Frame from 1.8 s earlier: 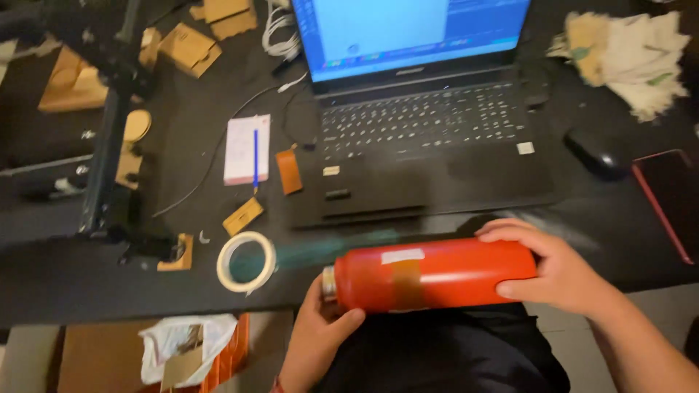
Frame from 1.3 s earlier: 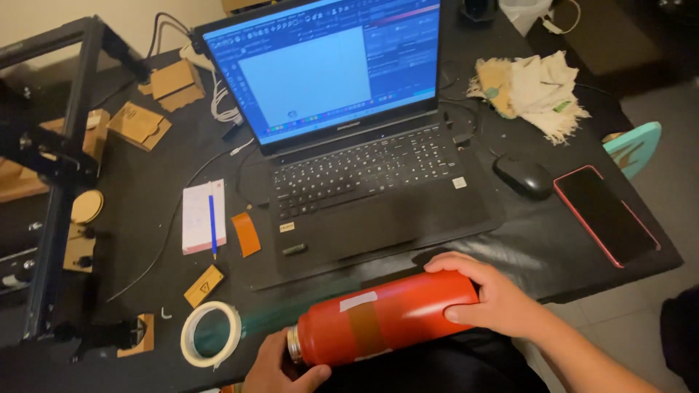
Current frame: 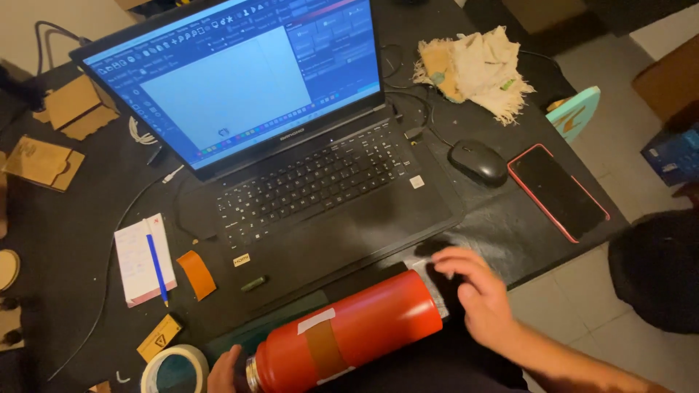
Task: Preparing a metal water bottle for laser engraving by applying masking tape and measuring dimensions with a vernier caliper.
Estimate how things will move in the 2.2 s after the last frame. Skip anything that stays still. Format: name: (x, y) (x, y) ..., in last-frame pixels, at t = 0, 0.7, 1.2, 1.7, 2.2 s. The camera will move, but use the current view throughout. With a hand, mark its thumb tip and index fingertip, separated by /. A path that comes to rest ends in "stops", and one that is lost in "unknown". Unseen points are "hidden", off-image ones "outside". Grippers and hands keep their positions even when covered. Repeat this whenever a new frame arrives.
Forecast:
red metal water bottle: (347, 333) (354, 335) (358, 335) stops
left hand: (252, 370)/(233, 345) (265, 367)/(246, 349) (274, 364)/(257, 347) (274, 366)/(256, 346) (280, 375)/(252, 345)
right hand: (464, 284)/(439, 267) (464, 174)/(463, 145) (465, 171)/(462, 148) (463, 172)/(461, 147) (459, 175)/(458, 151)

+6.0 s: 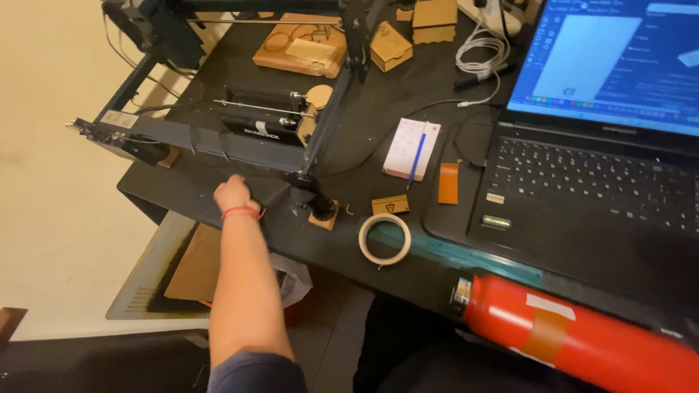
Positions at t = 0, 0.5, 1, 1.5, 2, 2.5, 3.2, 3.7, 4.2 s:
flat black caliper case: (253, 194) (258, 241) (279, 248) (249, 234) (240, 224) (240, 226) (233, 221) (239, 214) (244, 213)
steel vernier caliper: hidden hidden hidden hidden hidden hidden (231, 219) (256, 217) hidden
left hand: (243, 179)/(229, 183) (250, 252)/(240, 246) (277, 258)/(273, 265) (233, 247)/(239, 225) (221, 233)/(227, 215) (205, 224)/(222, 214) (210, 223)/(196, 232) (234, 211)/(233, 214) (232, 210)/(234, 212)

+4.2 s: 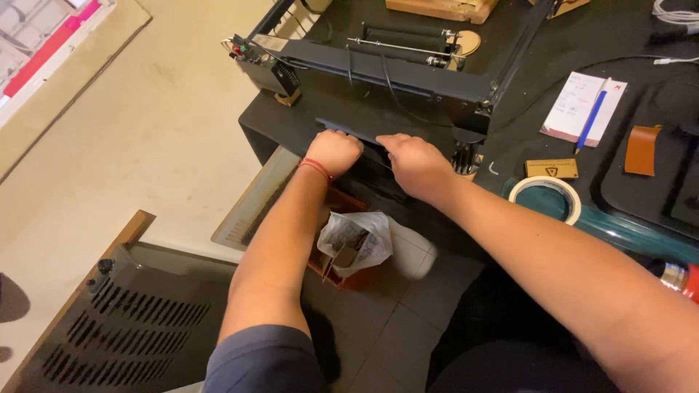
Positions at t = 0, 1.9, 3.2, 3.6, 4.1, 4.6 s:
red metal water bottle: (684, 278) (684, 278) (684, 278) (684, 278) outside outside
flat black caliper case: (369, 150) (680, 240) stops
left hand: (352, 148)/(352, 150) outside outside outside outside outside
right hand: (392, 151)/(380, 137) outside outside outside outside outside

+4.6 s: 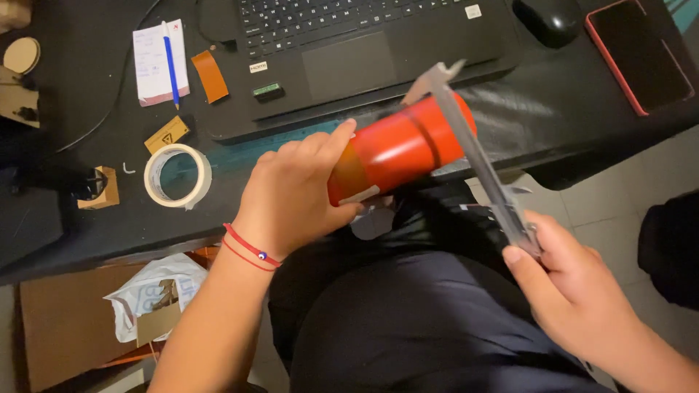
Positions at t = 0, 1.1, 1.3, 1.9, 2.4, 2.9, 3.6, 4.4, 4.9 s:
red metal water bottle: (377, 156) (398, 139) stops
steel vernier caliper: (500, 199) (442, 168) (438, 166) (440, 163) (438, 164) (434, 164) (429, 157) stops
left hand: (359, 211)/(347, 126) (389, 188)/(348, 87) (391, 193)/(348, 83) (388, 191)/(362, 86) (387, 182)/(367, 89) (387, 179)/(371, 102) (390, 185)/(370, 94) (388, 185)/(369, 89) (388, 184)/(369, 84)
right hand: (515, 254)/(505, 229) (466, 222)/(458, 192) (464, 219)/(455, 193) (465, 214)/(456, 192) (462, 211)/(459, 192) (456, 210)/(457, 194) (453, 203)/(449, 184) (452, 201)/(448, 181) (452, 201)/(443, 182)

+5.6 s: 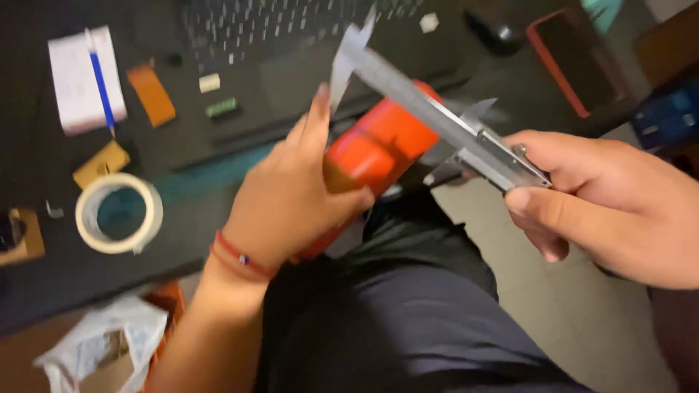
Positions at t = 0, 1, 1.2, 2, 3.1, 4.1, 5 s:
red metal water bottle: (366, 158) (388, 170) (389, 169) (389, 165) (390, 165) (392, 170) (382, 175)
steel vernier caliper: (459, 133) (493, 105) (503, 99) (505, 91) (503, 88) (500, 85) (491, 95)
left hand: (368, 203)/(326, 89) (385, 215)/(367, 138) (384, 215)/(365, 139) (384, 210)/(370, 130) (387, 207)/(369, 134) (391, 211)/(376, 134) (391, 214)/(364, 121)
right hand: (515, 193)/(501, 212) (591, 139)/(630, 168) (610, 132)/(648, 161) (622, 123)/(647, 153) (619, 117)/(661, 143) (606, 117)/(661, 137) (589, 136)/(592, 157)

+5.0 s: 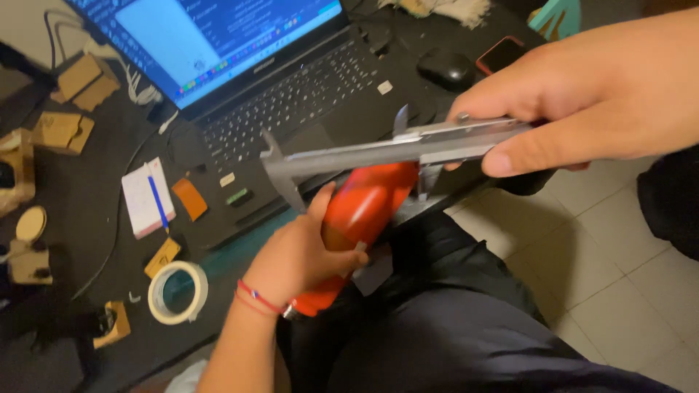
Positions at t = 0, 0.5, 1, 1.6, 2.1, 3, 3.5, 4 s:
red metal water bottle: (355, 224) (368, 248) (335, 315) outside outside outside outside outside
steel vernier caliper: (410, 150) (493, 194) (551, 225) (516, 301) (447, 340) (451, 354) (444, 381) (440, 370)
left hand: (364, 256)/(336, 182) (366, 304)/(362, 215) (323, 375)/(329, 296) outside/(309, 366) outside/(330, 359) outside/(336, 371) outside/(338, 375) outside/(339, 375)

